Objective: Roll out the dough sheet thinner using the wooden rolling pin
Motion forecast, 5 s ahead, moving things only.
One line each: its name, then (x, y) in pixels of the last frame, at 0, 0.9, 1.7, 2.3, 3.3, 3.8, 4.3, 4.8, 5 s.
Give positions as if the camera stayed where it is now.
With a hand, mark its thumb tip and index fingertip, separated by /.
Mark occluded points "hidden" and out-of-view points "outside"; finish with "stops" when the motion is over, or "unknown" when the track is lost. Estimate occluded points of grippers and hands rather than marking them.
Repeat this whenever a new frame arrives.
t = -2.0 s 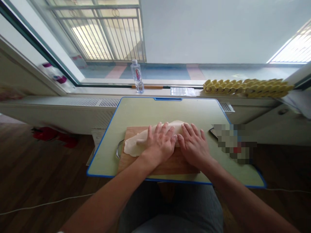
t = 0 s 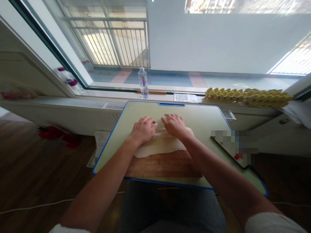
wooden rolling pin: (159, 131) (162, 135) (161, 140) (163, 136) (186, 138) (181, 138) (180, 144) stops
left hand: (155, 125)/(155, 125) (158, 133)/(160, 125) (161, 136)/(161, 128) (161, 135)/(161, 127) (179, 133)/(175, 133) (179, 126)/(174, 117) (176, 131)/(175, 123) (177, 135)/(176, 126) (177, 136)/(176, 127)
right hand: (163, 117)/(165, 116) (164, 127)/(167, 119) (164, 132)/(166, 123) (164, 131)/(166, 123) (196, 143)/(194, 137) (189, 131)/(189, 124) (187, 135)/(191, 124) (187, 139)/(191, 128) (187, 138)/(192, 128)

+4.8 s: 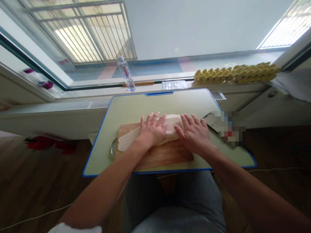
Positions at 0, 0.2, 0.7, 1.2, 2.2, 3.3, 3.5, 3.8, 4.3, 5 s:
wooden rolling pin: (172, 134) (173, 133) (173, 136) (175, 133) (176, 135) (180, 149) (173, 138) (160, 129) (162, 129) (162, 133)
left hand: (166, 123)/(165, 115) (166, 124)/(165, 116) (167, 126)/(166, 117) (166, 115)/(161, 108) (169, 120)/(166, 112) (173, 143)/(170, 131) (162, 130)/(161, 123) (153, 116)/(151, 114) (154, 117)/(151, 112) (156, 121)/(153, 115)
right hand: (176, 125)/(180, 114) (176, 125)/(181, 114) (176, 128)/(181, 116) (183, 119)/(187, 110) (182, 125)/(187, 114) (187, 152)/(185, 146) (183, 141)/(180, 135) (169, 131)/(167, 127) (166, 121)/(166, 116) (168, 124)/(169, 114)

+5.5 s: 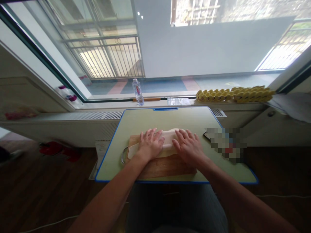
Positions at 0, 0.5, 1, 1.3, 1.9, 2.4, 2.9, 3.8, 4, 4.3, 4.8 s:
wooden rolling pin: (168, 146) (170, 150) (170, 148) (172, 152) (173, 157) (163, 145) (157, 142) (157, 138) (153, 138) (151, 143) (167, 148)
pale dough sheet: (161, 144) (161, 144) (161, 144) (161, 144) (161, 144) (161, 144) (163, 145) (169, 155) (166, 155) (164, 160) (165, 163)
left hand: (163, 137)/(161, 130) (164, 142)/(162, 133) (164, 143)/(163, 134) (165, 148)/(163, 138) (166, 162)/(166, 151) (154, 151)/(154, 146) (149, 150)/(149, 145) (151, 145)/(151, 142) (147, 145)/(147, 142) (145, 150)/(144, 147) (160, 155)/(159, 151)
right hand: (174, 139)/(176, 130) (176, 144)/(176, 134) (176, 145)/(177, 136) (179, 145)/(180, 135) (183, 161)/(181, 155) (185, 131)/(186, 130) (177, 129)/(178, 129) (187, 139)/(185, 140) (182, 136)/(180, 138) (179, 136)/(177, 139) (189, 133)/(184, 131)

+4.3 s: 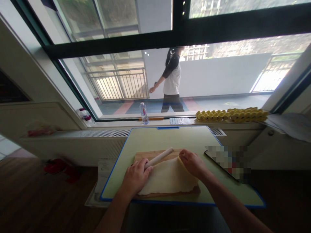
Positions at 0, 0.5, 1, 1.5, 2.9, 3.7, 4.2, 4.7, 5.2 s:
wooden rolling pin: (156, 160) (170, 166) (177, 169) (179, 163) (178, 164) (168, 171) (168, 164) stops
left hand: (150, 167)/(149, 164) (164, 172)/(163, 168) (178, 172)/(175, 164) (174, 158)/(173, 151) (173, 157)/(173, 152) (160, 159)/(160, 156) (161, 153)/(161, 148) stops
right hand: (182, 154)/(180, 157) (190, 151)/(186, 149) (185, 168)/(189, 168) (183, 163)/(186, 157) (184, 159)/(186, 156) (179, 173)/(176, 168) (174, 153)/(174, 146) stops

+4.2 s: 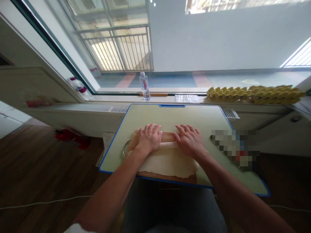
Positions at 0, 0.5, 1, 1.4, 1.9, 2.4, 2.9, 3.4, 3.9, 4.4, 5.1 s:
wooden rolling pin: (168, 144) (167, 143) (167, 144) (169, 144) (168, 144) (169, 144) (166, 140) (169, 145) (171, 145) (174, 160) (186, 139)
left hand: (161, 133)/(161, 128) (161, 131)/(161, 126) (162, 132)/(161, 127) (164, 137)/(163, 132) (164, 136)/(163, 130) (164, 136)/(163, 130) (161, 128)/(160, 123) (163, 137)/(162, 130) (166, 143)/(164, 135) (169, 171)/(169, 157) (146, 155)/(145, 143)
right hand: (175, 134)/(177, 126) (174, 131)/(176, 125) (173, 132)/(175, 125) (174, 138)/(176, 130) (173, 135)/(176, 128) (177, 131)/(177, 125) (173, 125)/(176, 118) (176, 134)/(177, 126) (178, 141)/(178, 133) (182, 167)/(180, 155) (192, 149)/(193, 149)

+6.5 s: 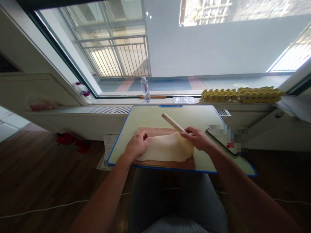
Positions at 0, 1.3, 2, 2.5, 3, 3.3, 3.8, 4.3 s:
wooden rolling pin: (176, 126) (192, 127) (167, 140) (171, 137) (171, 137) (166, 140) (163, 137) (161, 141)
pale dough sheet: (166, 148) (176, 143) (168, 145) stops
left hand: (149, 138)/(148, 139) (148, 139)/(149, 136) (139, 139)/(142, 137) (149, 138)/(152, 135) (149, 139)/(151, 137) (148, 137)/(152, 134) (155, 137)/(155, 129) (157, 145)/(155, 134)
right hand: (181, 133)/(182, 134) (196, 133)/(198, 132) (176, 142)/(174, 139) (181, 141)/(179, 138) (181, 141)/(180, 138) (178, 142)/(176, 138) (170, 131)/(170, 125) (167, 138)/(168, 131)

